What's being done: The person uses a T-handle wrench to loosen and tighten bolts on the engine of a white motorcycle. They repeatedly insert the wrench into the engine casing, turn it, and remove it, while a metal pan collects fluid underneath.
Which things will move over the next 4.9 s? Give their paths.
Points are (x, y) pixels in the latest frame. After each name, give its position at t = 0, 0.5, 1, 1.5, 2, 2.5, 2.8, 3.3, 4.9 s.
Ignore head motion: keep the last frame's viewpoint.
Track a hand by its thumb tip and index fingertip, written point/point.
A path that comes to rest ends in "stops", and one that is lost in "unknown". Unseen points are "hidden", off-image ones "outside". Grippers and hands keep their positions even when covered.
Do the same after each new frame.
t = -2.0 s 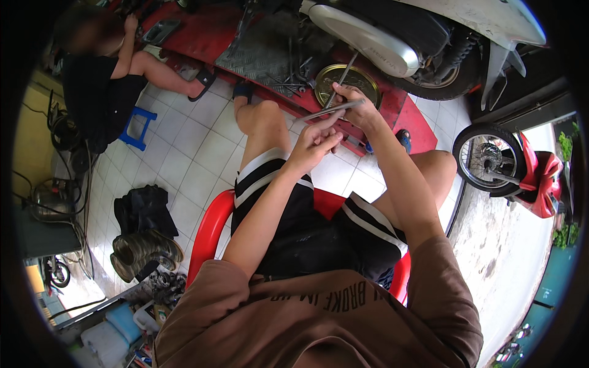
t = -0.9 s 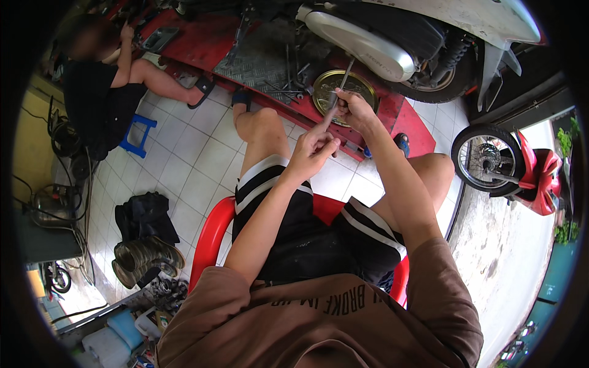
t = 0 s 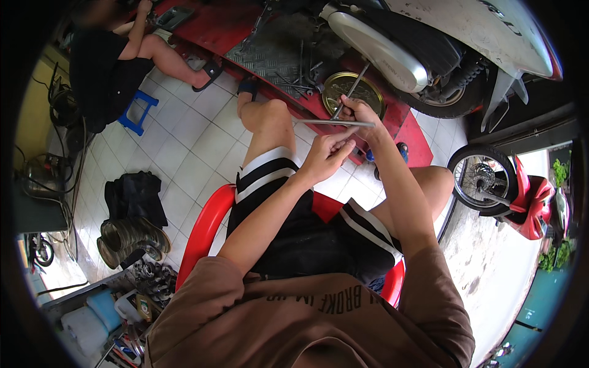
steel T-handle wrench: (348, 97) (349, 91) (352, 92) (350, 94) (354, 92) (350, 92) (354, 92) (359, 100) (370, 129)
left hand: (345, 138)/(344, 121) (341, 134)/(341, 129) (348, 140)/(344, 116) (344, 137)/(336, 115) (358, 147)/(350, 110) (337, 131)/(320, 101) (359, 149)/(350, 114) (340, 108)/(348, 100) (362, 61)/(368, 61)
right hand: (342, 95)/(343, 103) (346, 89)/(347, 99) (350, 89)/(348, 96) (350, 88)/(353, 98) (352, 88)/(355, 98) (350, 86)/(352, 94) (350, 89)/(353, 97) (361, 89)/(362, 97) (370, 124)/(376, 125)

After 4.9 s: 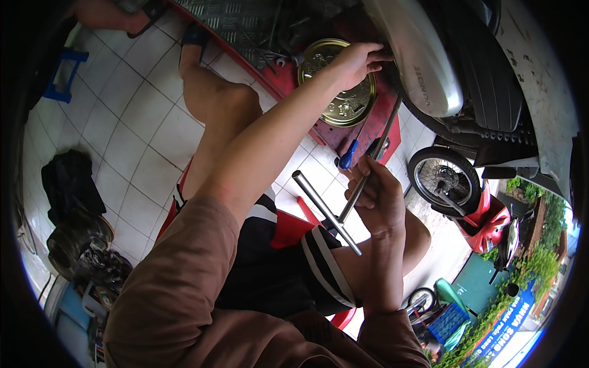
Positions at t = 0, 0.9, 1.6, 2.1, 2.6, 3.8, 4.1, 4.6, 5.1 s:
steel T-handle wrench: (369, 169) (360, 165) (355, 164) (354, 161) (359, 132) (301, 38) (303, 43) (318, 51) (328, 70)
left hand: (379, 44)/(387, 46) (385, 48)/(388, 48) (384, 51)/(388, 52) (369, 73)/(366, 76) (356, 79)/(350, 74) (264, 71)/(272, 66) (241, 52)/(276, 62) (305, 120)/(308, 117) (287, 117)/(299, 75)
right hand: (371, 161)/(380, 167) (362, 156)/(361, 169) (358, 153)/(355, 166) (358, 151)/(352, 163) (366, 114)/(359, 144) (312, 26)/(301, 34) (295, 67)/(277, 61) (273, 48)/(261, 62) (285, 72)/(287, 82)

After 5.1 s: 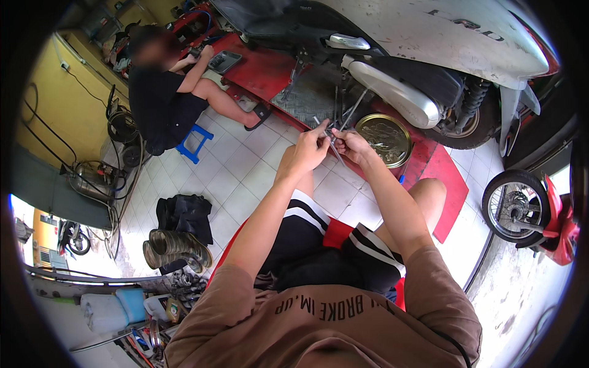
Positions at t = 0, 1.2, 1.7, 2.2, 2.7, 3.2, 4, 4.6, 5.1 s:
steel T-handle wrench: (346, 121) (335, 116) stops
left hand: (328, 139)/(329, 122) (324, 143)/(314, 129) (336, 164)/(338, 157) (333, 158)/(334, 145) (326, 146)/(320, 129) (335, 151)/(338, 136) (328, 146)/(326, 136) (333, 152)/(330, 133) (336, 148)/(333, 129)
right hand: (333, 129)/(335, 134) (330, 119)/(328, 126) (329, 118)/(327, 125) (335, 118)/(333, 123) (338, 115)/(335, 120) (340, 113)/(336, 118) (344, 112)/(341, 116) stops

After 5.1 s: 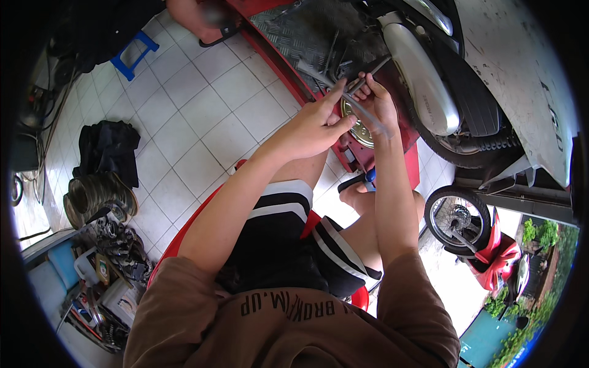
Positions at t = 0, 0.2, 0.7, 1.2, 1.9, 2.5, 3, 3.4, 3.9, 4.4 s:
steel T-handle wrench: (361, 82) (364, 79) (361, 83) (366, 87) (382, 151) (371, 145) (372, 156) (375, 151) (394, 120) (391, 114)
left hand: (357, 131)/(353, 97) (358, 132)/(356, 97) (356, 138)/(350, 107) (326, 187)/(313, 190) (373, 61)/(369, 63) (372, 47)/(373, 47) (365, 116)/(363, 116) (368, 127)/(366, 133) (351, 143)/(348, 143) (342, 134)/(341, 135)
right hand: (370, 74)/(363, 76) (370, 74)/(362, 77) (368, 74)/(361, 77) (369, 78)/(364, 83) (376, 151)/(365, 165) (371, 158)/(362, 175) (373, 163)/(371, 168) (375, 157)/(375, 164) (396, 124)/(392, 145) (394, 117)/(389, 136)

